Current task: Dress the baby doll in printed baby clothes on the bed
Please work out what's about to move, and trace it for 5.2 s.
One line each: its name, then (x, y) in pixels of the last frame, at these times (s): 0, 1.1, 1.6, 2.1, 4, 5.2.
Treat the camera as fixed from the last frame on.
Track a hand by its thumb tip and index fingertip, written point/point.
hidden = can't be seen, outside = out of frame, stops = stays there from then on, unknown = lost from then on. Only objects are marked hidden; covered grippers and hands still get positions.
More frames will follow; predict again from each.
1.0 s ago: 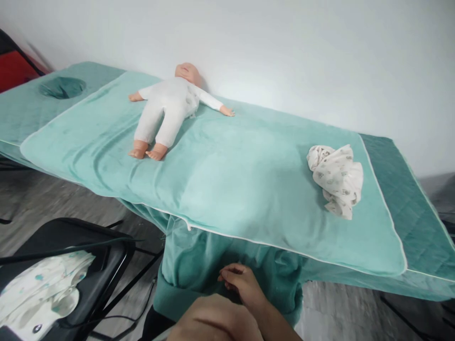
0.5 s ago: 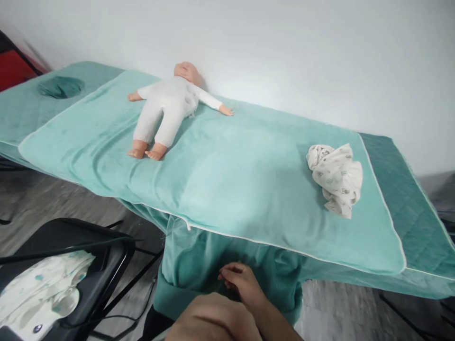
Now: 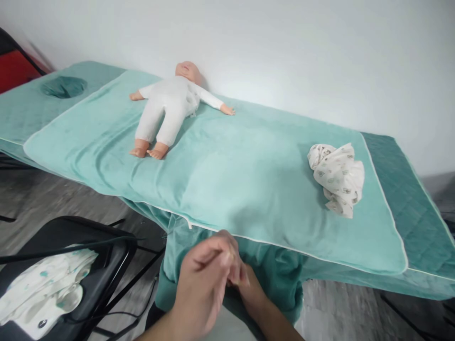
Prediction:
printed baby shirt: (341, 184) (341, 184) (341, 184) (341, 184) (239, 170) (251, 169)
printed baby pants: (330, 165) (330, 165) (330, 165) (330, 165) (298, 165) (285, 169)
left hand: (231, 258)/(230, 286) (228, 240)/(230, 239) (227, 241)/(229, 239) (230, 236)/(232, 239) unknown
right hand: (221, 269)/(219, 273) (236, 329)/(227, 339) unknown

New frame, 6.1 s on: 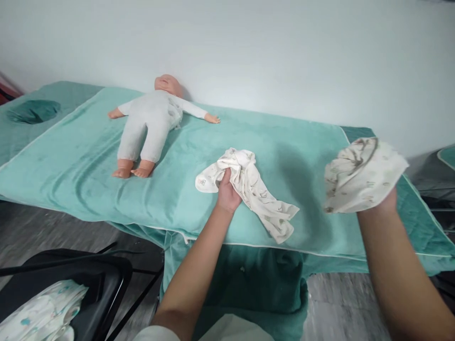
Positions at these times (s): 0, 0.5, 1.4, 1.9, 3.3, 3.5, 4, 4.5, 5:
printed baby shirt: (245, 180) (247, 183) (234, 179) (241, 212) (263, 185) (254, 175) (248, 171) (247, 157) (247, 158)
printed baby pants: (306, 179) (343, 185) (346, 197) stops
left hand: (229, 166)/(241, 160) (231, 166)/(241, 158) (237, 194)/(238, 194) (289, 164)/(277, 161) (200, 144)/(202, 133) (208, 136)/(210, 132) (239, 156)/(235, 148) (238, 140)/(233, 131) (239, 144)/(231, 137)

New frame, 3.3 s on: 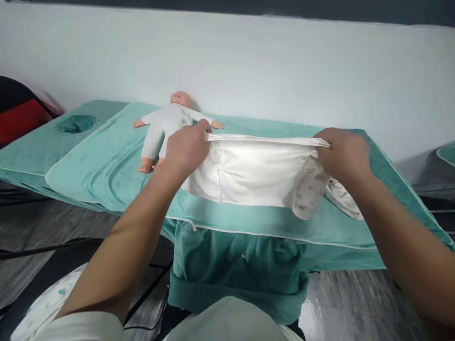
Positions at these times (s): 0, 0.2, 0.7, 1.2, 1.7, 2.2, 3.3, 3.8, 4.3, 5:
baby doll: (167, 122) (167, 122) (167, 122) (167, 122) (167, 122) (167, 122) (163, 121) (168, 121) (235, 136) (248, 152)
printed baby shirt: (256, 172) (251, 169) (248, 168) (247, 156) (247, 157) (247, 156) (246, 155) (246, 155) (246, 155) (216, 155)
left hand: (206, 141)/(208, 133) (213, 137)/(214, 134) (240, 155)/(236, 149) (239, 142)/(235, 135) (240, 145)/(233, 139) (239, 161)/(237, 153) (152, 138)/(148, 133) (158, 121)/(167, 129) (224, 137)/(228, 138) (229, 146)/(234, 150)
right hand: (325, 149)/(312, 143) (301, 147)/(291, 144) (252, 157)/(259, 150) (255, 145)/(261, 135) (254, 146)/(260, 140) (256, 157)/(262, 148) (194, 117)/(199, 111) (172, 98)/(179, 105) (241, 104)/(250, 109) (227, 125)/(229, 120)

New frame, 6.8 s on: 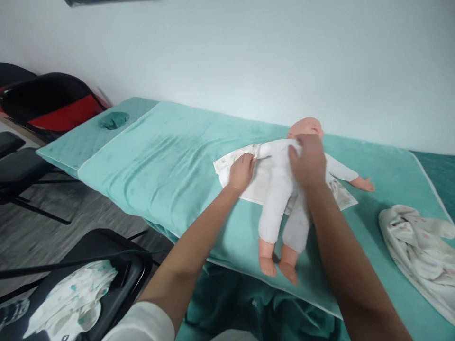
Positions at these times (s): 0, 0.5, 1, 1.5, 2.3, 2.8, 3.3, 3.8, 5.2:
baby doll: (288, 175) (295, 173) (290, 171) (278, 172) (280, 181) (278, 185) (277, 184) (274, 179) (272, 179)
printed baby shirt: (255, 178) (250, 176) (250, 178) (300, 194) (259, 154) (301, 197) (296, 195) (301, 188) (304, 175)
left hand: (254, 160)/(254, 161) (259, 146)/(255, 152) (269, 140)/(269, 145) (284, 146)/(281, 151) (325, 152)/(330, 147) (315, 158)/(326, 155) (318, 157)/(323, 152) (305, 154)/(313, 154) (309, 150)/(322, 147)
right hand: (282, 147)/(282, 137) (325, 157)/(325, 157) (313, 159)/(316, 153) (297, 168)/(301, 152) (297, 168)/(301, 157) (307, 179)/(312, 174) (307, 171)/(307, 163) (334, 163)/(332, 163) (317, 166)/(320, 148)

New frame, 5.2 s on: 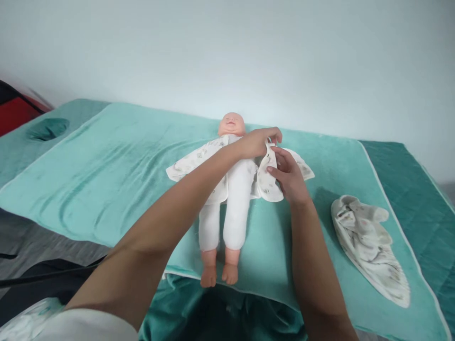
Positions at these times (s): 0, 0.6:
printed baby shirt: (264, 175) (242, 159)
left hand: (265, 150)/(277, 147) (226, 133)/(231, 133)
right hand: (268, 169)/(272, 149) (254, 189)/(257, 169)

